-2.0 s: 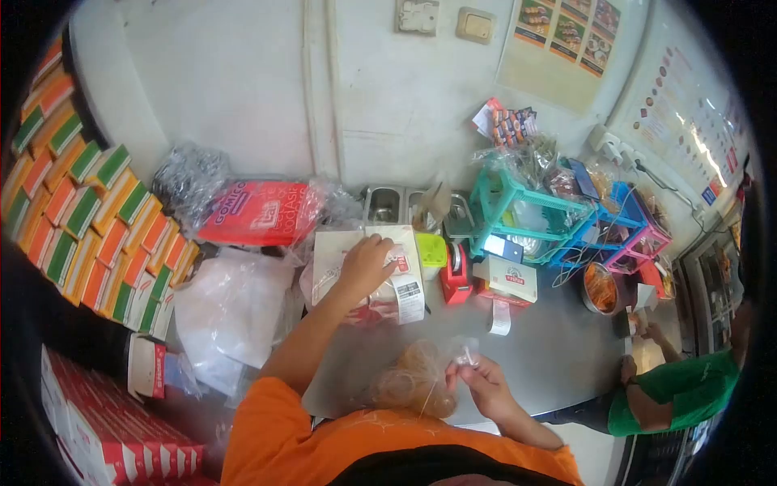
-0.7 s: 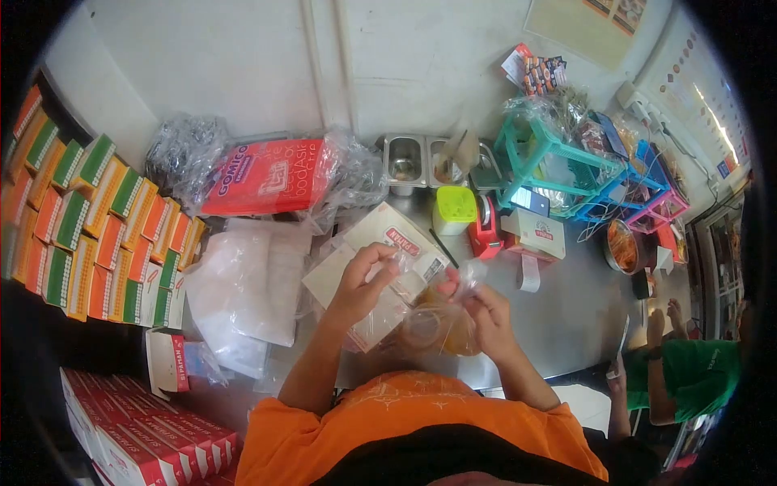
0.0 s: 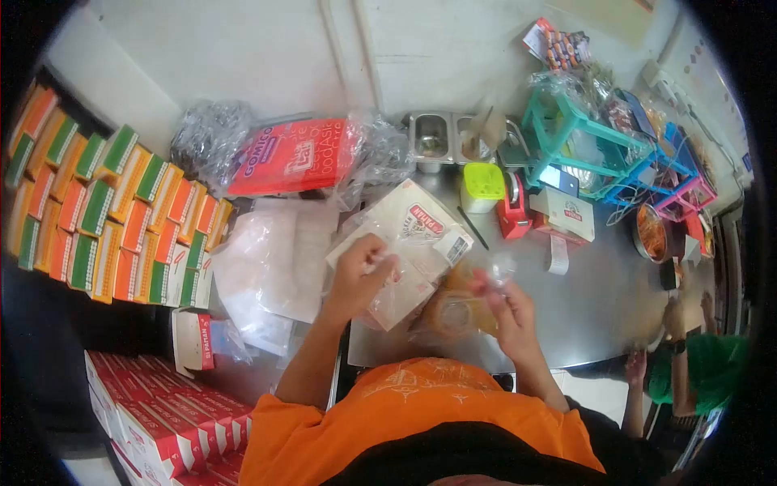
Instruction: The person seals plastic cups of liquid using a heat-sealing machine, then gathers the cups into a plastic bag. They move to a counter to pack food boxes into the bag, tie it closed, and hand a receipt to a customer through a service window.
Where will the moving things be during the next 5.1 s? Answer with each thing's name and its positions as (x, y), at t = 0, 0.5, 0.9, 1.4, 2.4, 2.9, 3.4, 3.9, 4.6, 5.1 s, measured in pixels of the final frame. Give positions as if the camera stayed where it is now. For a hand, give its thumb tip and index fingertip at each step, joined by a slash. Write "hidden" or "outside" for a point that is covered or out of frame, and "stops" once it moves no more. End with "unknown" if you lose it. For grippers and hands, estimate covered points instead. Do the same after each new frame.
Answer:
clear plastic bag of drink cups: (461, 309) (446, 302) (444, 312) (441, 316) (446, 290) (451, 282) (457, 278) (458, 286) (463, 288) (470, 281)
plastic bag of food boxes: (399, 253) (394, 244) (391, 250) (384, 253) (400, 244) (402, 232) stops
left hand: (392, 260)/(382, 253) (423, 266)/(428, 247) (431, 251)/(420, 243) (412, 248)/(400, 243) (350, 246)/(347, 234) (425, 235)/(426, 223) (440, 237)/(434, 207) (424, 213)/(432, 208) (413, 224)/(417, 224) (412, 229)/(410, 219)
right hand: (489, 297)/(483, 280) (446, 265)/(448, 262) (432, 264)/(432, 259) (416, 246)/(428, 248) (437, 235)/(437, 238) (449, 224)/(443, 218) (447, 230)/(442, 220) (440, 231)/(448, 225) (427, 239)/(428, 226) (426, 226)/(426, 219)

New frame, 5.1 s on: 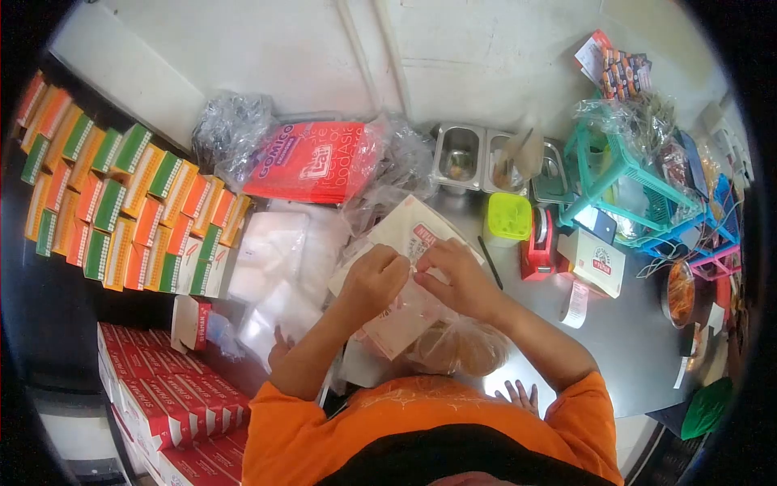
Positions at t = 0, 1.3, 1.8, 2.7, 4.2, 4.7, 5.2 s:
plastic bag of food boxes: (398, 275) (401, 262) (403, 256) (405, 263) (402, 267) (397, 270) (406, 274)
left hand: (408, 276)/(405, 267) (409, 285)/(403, 294) (433, 280)/(421, 268) (411, 277)/(412, 272) (415, 265)/(409, 257) (408, 289)/(399, 288) (415, 288)/(402, 288)
right hand: (422, 278)/(422, 270) (430, 259)/(439, 254) (428, 269)/(434, 263) (426, 291)/(420, 284) (424, 266)/(428, 262) (430, 257)/(438, 255) (414, 262)/(431, 258)

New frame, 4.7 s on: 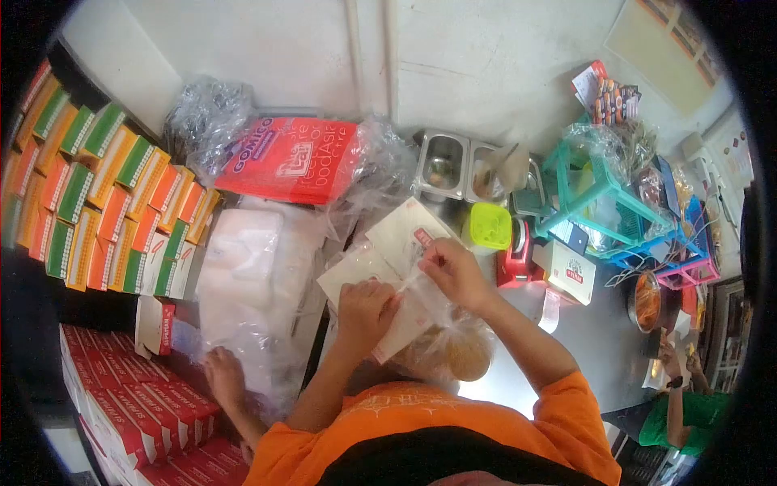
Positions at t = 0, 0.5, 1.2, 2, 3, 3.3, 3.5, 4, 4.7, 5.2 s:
plastic bag of food boxes: (388, 277) (397, 282) (426, 287) (424, 274) (423, 267) (425, 266) (422, 266) (421, 267) (421, 269) (434, 272)
left hand: (399, 297)/(390, 295) (406, 296)/(393, 296) (415, 298)/(416, 278) (404, 296)/(401, 287) (400, 297)/(399, 286) (404, 296)/(401, 285) (402, 297)/(398, 285) (402, 297)/(398, 286) (402, 299)/(400, 285) (415, 309)/(429, 292)
right hand: (422, 265)/(430, 263) (405, 269)/(420, 266) (492, 275)/(494, 268) (570, 240)/(568, 227) (585, 247)/(583, 233) (585, 249)/(583, 237) (581, 245)/(580, 231) (571, 237)/(568, 221) (585, 243)/(582, 233) (611, 289)/(609, 278)

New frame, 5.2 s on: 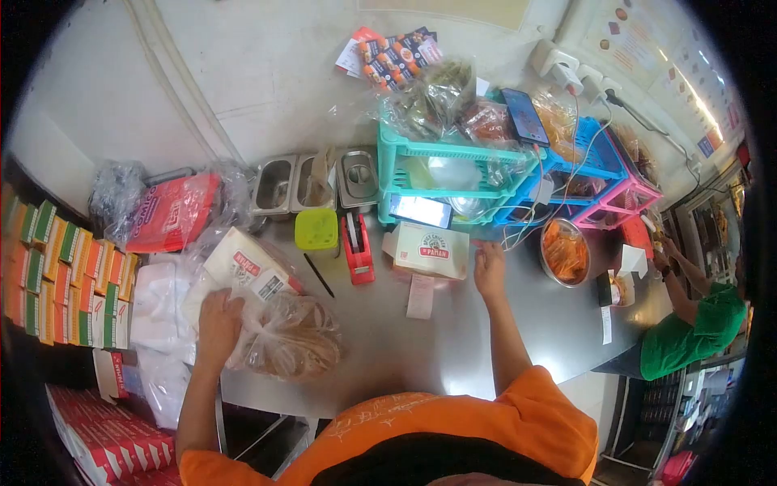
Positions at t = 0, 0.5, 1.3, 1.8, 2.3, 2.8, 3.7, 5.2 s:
clear plastic bag of drink cups: (291, 337) (332, 367) (326, 478) outside outside outside hidden hidden
plastic bag of food boxes: (240, 282) (258, 390) outside outside outside hidden hidden hidden
left hand: (233, 315)/(238, 298) (270, 383)/(264, 383) outside outside outside unknown
right hand: (482, 253)/(475, 243) (384, 361)/(374, 342) outside outside outside unknown

